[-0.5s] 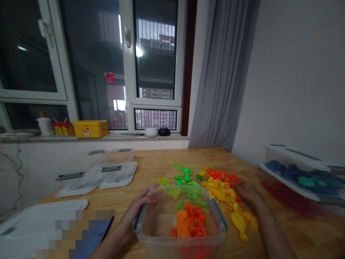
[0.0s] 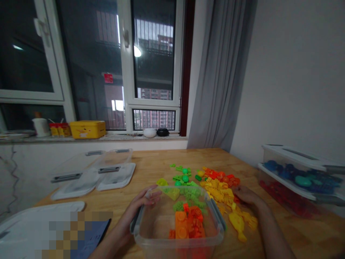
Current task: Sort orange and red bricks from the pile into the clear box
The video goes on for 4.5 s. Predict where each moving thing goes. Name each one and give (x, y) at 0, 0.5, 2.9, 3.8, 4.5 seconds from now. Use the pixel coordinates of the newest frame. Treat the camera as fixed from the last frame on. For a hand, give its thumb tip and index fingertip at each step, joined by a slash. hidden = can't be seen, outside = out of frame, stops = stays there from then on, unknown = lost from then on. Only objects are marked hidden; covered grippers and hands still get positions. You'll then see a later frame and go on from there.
small orange piece: hidden hidden (235, 182) (237, 183) (208, 189)

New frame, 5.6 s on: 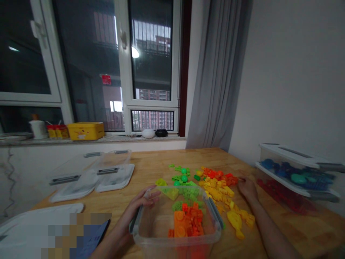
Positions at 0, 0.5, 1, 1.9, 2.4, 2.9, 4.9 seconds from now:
orange square brick: (242, 180) (239, 183) (239, 176) (197, 193) hidden hidden hidden
right hand: (239, 178)/(236, 176) (237, 184)/(233, 184) (231, 173)/(230, 174) (200, 191)/(199, 191) unknown

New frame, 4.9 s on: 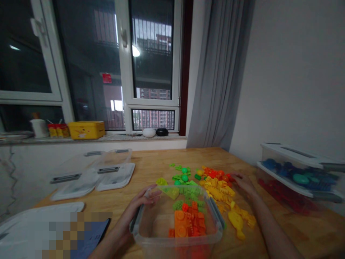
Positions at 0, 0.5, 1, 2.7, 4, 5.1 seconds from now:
orange ball: hidden hidden hidden (229, 178) (203, 178) hidden
right hand: (230, 175)/(229, 176) (226, 185)/(230, 189) (225, 180)/(227, 179) (225, 179)/(223, 177) (207, 179)/(204, 174) (235, 179)/(235, 173)

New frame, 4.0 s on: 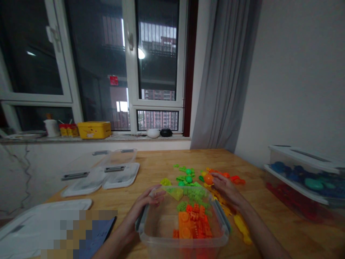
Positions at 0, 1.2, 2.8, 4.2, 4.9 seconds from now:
orange ball: (209, 179) hidden (173, 219) stops
right hand: (213, 180)/(209, 175) (241, 182)/(241, 176) unknown

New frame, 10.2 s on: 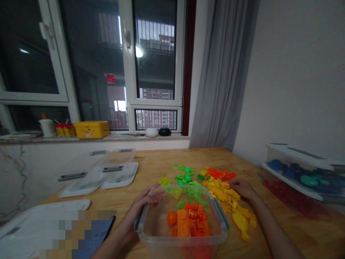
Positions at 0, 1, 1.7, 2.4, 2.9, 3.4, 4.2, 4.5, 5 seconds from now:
long orange studded brick: (231, 176) (231, 176) (230, 176) (237, 180) (218, 167) (203, 187) (202, 213) stops

